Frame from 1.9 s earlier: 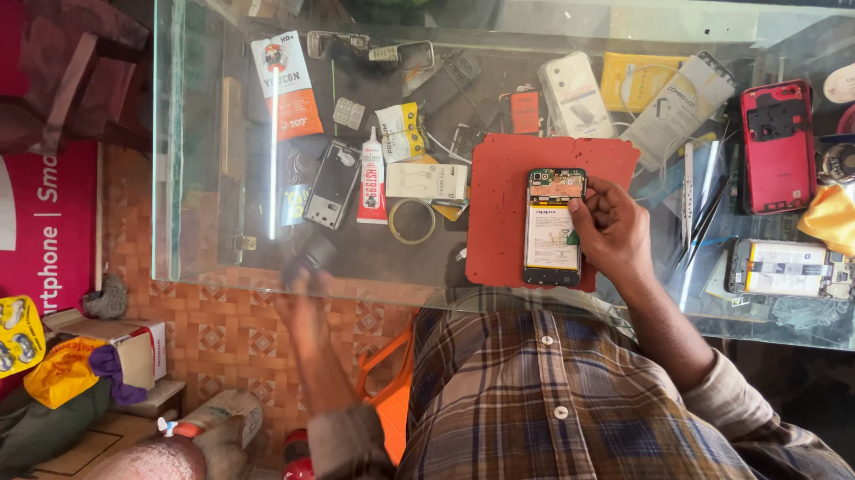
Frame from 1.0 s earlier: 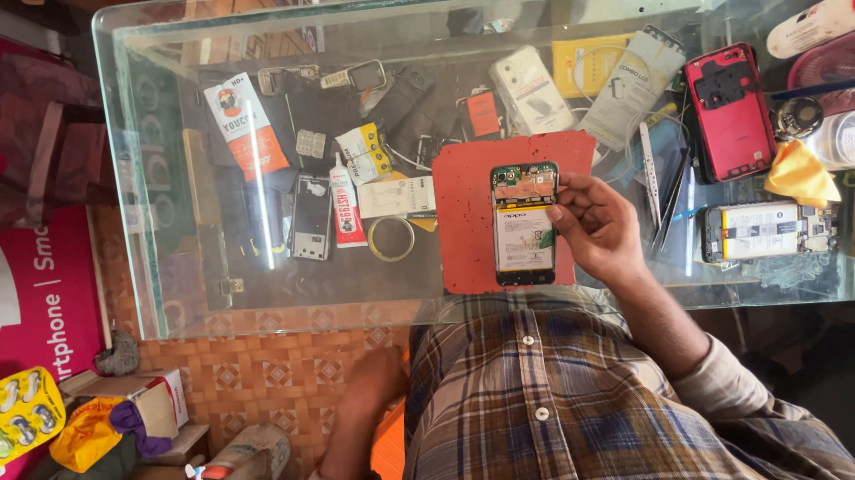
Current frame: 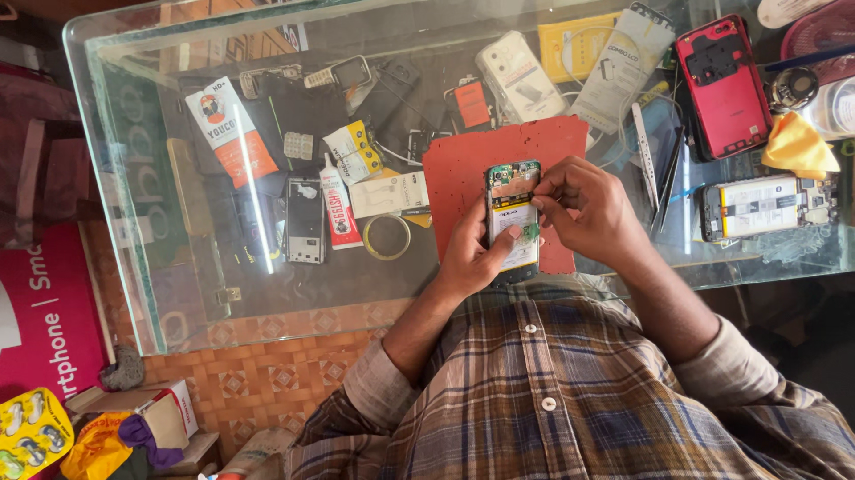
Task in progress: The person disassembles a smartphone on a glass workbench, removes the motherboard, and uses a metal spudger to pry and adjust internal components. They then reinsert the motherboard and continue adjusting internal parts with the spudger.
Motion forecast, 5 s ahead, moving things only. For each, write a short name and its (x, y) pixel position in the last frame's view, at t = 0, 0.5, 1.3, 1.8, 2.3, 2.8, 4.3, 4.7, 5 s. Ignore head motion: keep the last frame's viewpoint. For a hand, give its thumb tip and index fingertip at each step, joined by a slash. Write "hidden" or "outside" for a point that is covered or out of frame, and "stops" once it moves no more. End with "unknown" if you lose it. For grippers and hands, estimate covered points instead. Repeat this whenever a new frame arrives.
opened black smartphone with white battery: (514, 219) (513, 218) (513, 225) (506, 227) (513, 227) (513, 227) (504, 236) (506, 241) (519, 275)
green motherboard with copper shield: (513, 181) (512, 179) (510, 185) (510, 187) (511, 190) (513, 191) (506, 196) (509, 199) (525, 229)
perforated silver metal tweezers: (645, 155) (645, 155) (645, 155) (645, 155) (645, 155) (645, 155) hidden (645, 130) (713, 150)
left hand: (516, 230)/(517, 192) (518, 230)/(515, 193) (516, 233)/(514, 194) (508, 227)/(509, 195) (515, 235)/(517, 203) (517, 235)/(516, 197) (488, 208)/(509, 206) (497, 216)/(498, 181) (507, 249)/(504, 189)
right hand: (539, 200)/(543, 191) (534, 208)/(533, 196) (520, 220)/(515, 206) (547, 200)/(554, 192) (540, 193)/(539, 180) (528, 210)/(535, 177) (592, 166)/(601, 148) (640, 146)/(653, 143) (683, 182)/(707, 139)

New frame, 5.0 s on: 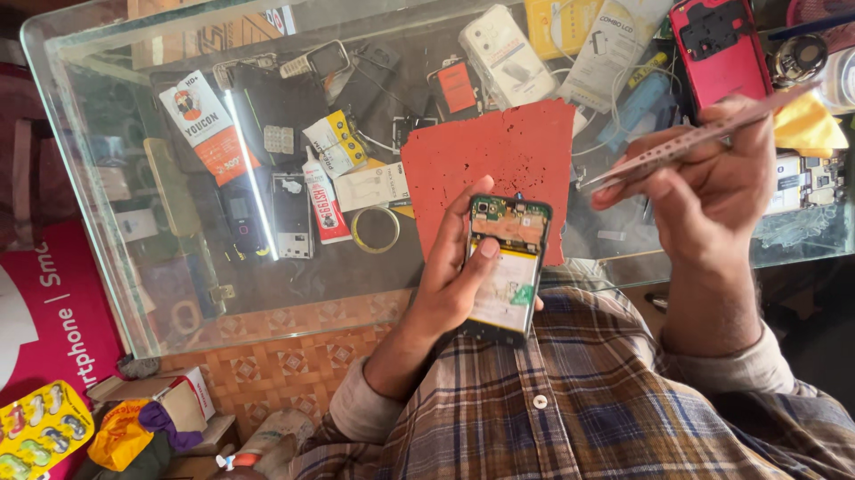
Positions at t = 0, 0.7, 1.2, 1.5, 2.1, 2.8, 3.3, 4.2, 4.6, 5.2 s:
opened black smartphone with white battery: (505, 269) (518, 296) (524, 300) (526, 298) (531, 303) (527, 292) (484, 246) (477, 242) (475, 247) (478, 227)
green motherboard with copper shield: (510, 221) (520, 248) (528, 250) (530, 250) (535, 256) (531, 264) (486, 202) (479, 203) (480, 206) (492, 187)
perforated silver metal tweezers: (701, 137) (706, 231) (697, 208) (698, 222) (665, 203) (733, 182) (628, 103) (622, 119) (625, 150) (625, 150)
left hand: (491, 243)/(488, 179) (504, 278)/(485, 209) (509, 278)/(491, 205) (514, 278)/(501, 207) (518, 285)/(512, 209) (515, 279)/(501, 247) (474, 215)/(460, 182) (466, 221)/(452, 191) (462, 224)/(450, 190) (474, 200)/(471, 161)
right hand: (674, 168)/(700, 120) (636, 229)/(655, 210) (637, 216)/(652, 199) (633, 226)/(651, 214) (621, 223)/(631, 211) (719, 192)/(689, 194) (613, 122)/(588, 119) (605, 142)/(631, 133) (523, 174)/(512, 163) (573, 169)/(580, 158)

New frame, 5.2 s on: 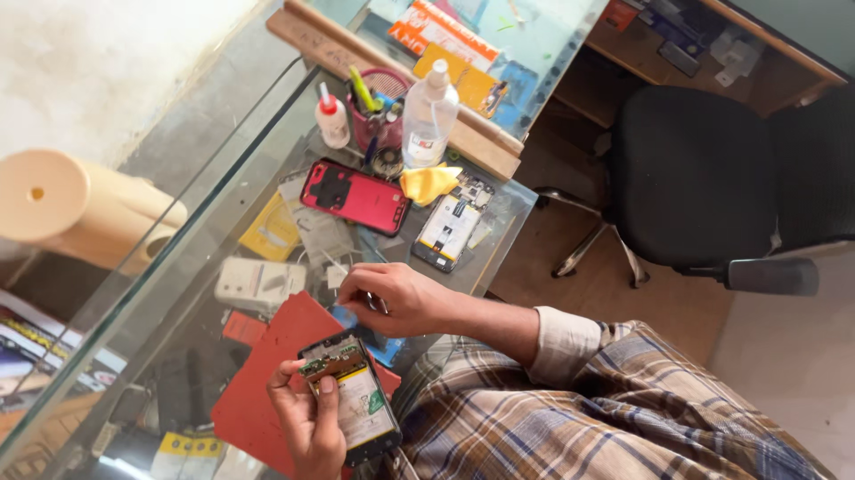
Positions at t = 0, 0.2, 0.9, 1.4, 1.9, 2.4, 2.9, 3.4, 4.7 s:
opened black smartphone with white battery: (351, 397) (359, 394) (397, 395) (397, 396) (410, 390) (413, 390) (414, 388) (410, 389) (378, 386)
green motherboard with copper shield: (333, 361) (341, 356) (391, 367) (384, 360) (403, 369) (405, 370) (406, 369) (402, 365) (353, 358)
left hand: (329, 383)/(300, 362) (338, 377)/(311, 356) (383, 387)/(363, 366) (379, 382)/(359, 361) (397, 388)/(379, 372) (403, 387)/(386, 372) (405, 383)/(389, 370) (398, 380)/(377, 365) (363, 389)/(324, 368)
right hand: (355, 311)/(349, 303) (368, 296)/(363, 286) (402, 332)/(394, 325) (396, 337)/(393, 327) (407, 342)/(408, 340) (412, 340)/(411, 336) (412, 336)/(405, 329) (412, 323)/(400, 328) (383, 365)/(374, 357)

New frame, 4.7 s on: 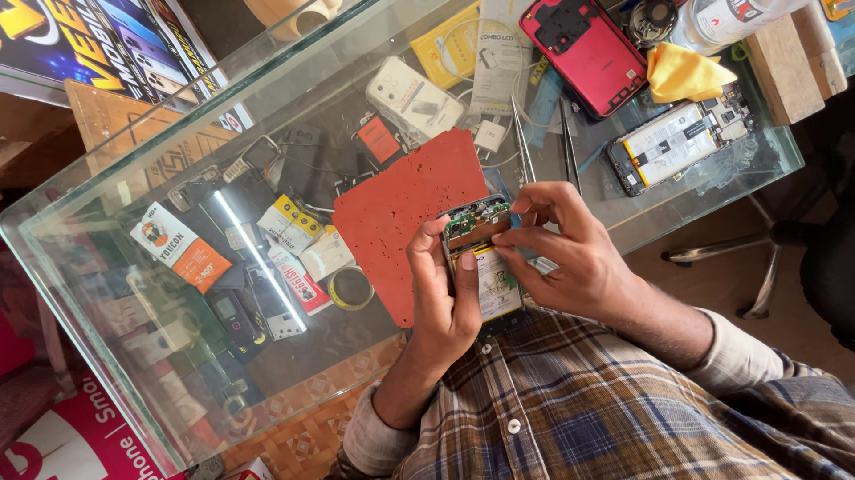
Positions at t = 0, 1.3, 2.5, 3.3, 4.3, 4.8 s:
opened black smartphone with white battery: (486, 264) (474, 271) (465, 301) (463, 305) (463, 304) (470, 294)
green motherboard with copper shield: (478, 225) (515, 206) (526, 314) (528, 311) (529, 312) (531, 259)
left hand: (470, 259)/(446, 219) (449, 258)/(430, 220) (511, 376)/(470, 313) (515, 383)/(474, 315) (505, 372)/(471, 306) (489, 322)/(470, 269)
right hand: (503, 248)/(501, 236) (533, 230)/(536, 216) (547, 324)/(569, 321) (548, 316)/(570, 314) (554, 323)/(572, 322) (560, 250)/(559, 228)

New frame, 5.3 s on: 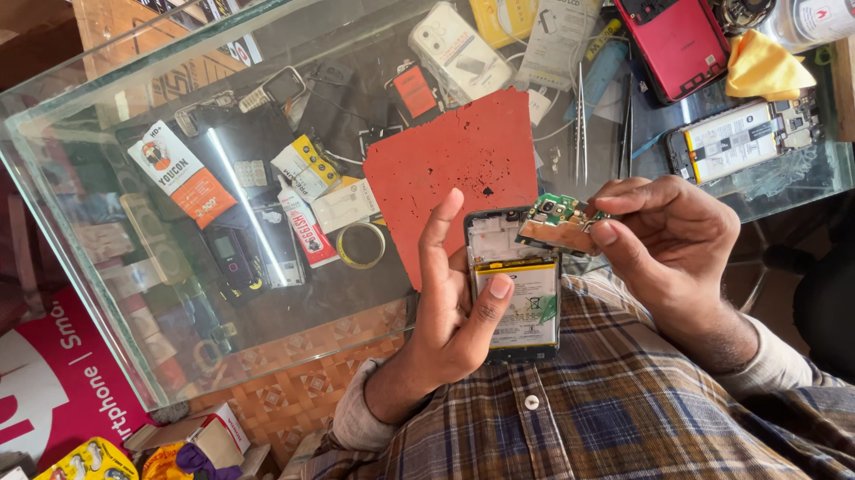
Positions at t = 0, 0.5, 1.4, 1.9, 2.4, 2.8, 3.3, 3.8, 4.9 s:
opened black smartphone with white battery: (516, 285) (510, 267) (479, 235) (469, 250) (476, 262) (476, 264) (480, 264) (481, 268) (471, 267)
green motherboard with copper shield: (565, 225) (570, 269) (503, 255) (506, 268) (516, 278) (514, 279) (519, 278) (520, 280) (509, 281)
left hand: (503, 280)/(454, 195) (518, 287)/(507, 233) (495, 265)/(503, 250) (501, 284)/(503, 267) (523, 296)/(510, 274) (523, 296)/(513, 272) (530, 294)/(518, 275) (529, 293)/(514, 286) (524, 294)/(505, 282)
right hand: (602, 228)/(609, 218) (586, 235)/(590, 233) (573, 262)/(564, 257) (562, 280)/(564, 279) (559, 274)/(565, 275) (564, 272)/(564, 277) (561, 267)/(563, 269) (559, 264)/(557, 260) (558, 267)/(547, 259)

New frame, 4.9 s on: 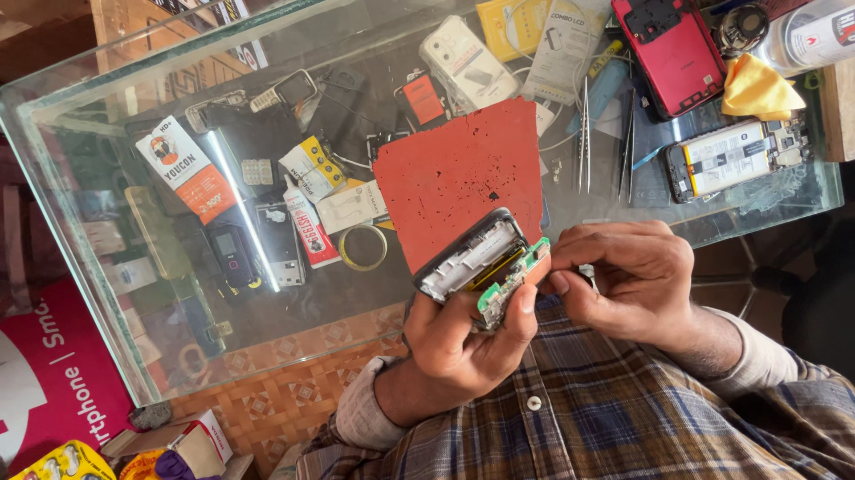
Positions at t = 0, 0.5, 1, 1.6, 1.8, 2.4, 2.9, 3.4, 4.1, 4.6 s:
opened black smartphone with white battery: (478, 265) (482, 267) (474, 257) (483, 262) (485, 264) (492, 274) (494, 279) (489, 274) (494, 274) (488, 269)
green motherboard with copper shield: (514, 281) (517, 281) (509, 280) (519, 285) (521, 289) (528, 298) (530, 300) (522, 295) (527, 293) (519, 291)
left hand: (530, 293)/(511, 281) (536, 288)/(519, 276) (520, 292)/(509, 269) (528, 297)/(520, 270) (529, 300)/(517, 275) (543, 307)/(543, 272) (544, 310)/(541, 271) (537, 305)/(533, 270) (542, 303)/(545, 270) (530, 304)/(524, 272)
right hand: (561, 271)/(551, 262) (562, 266)/(555, 256) (567, 276)/(557, 280) (572, 288)/(577, 289) (574, 296)/(578, 294) (576, 295)/(586, 296) (578, 291)/(587, 294) (576, 296)/(582, 296) (575, 291)/(587, 294) (576, 296)/(584, 300)

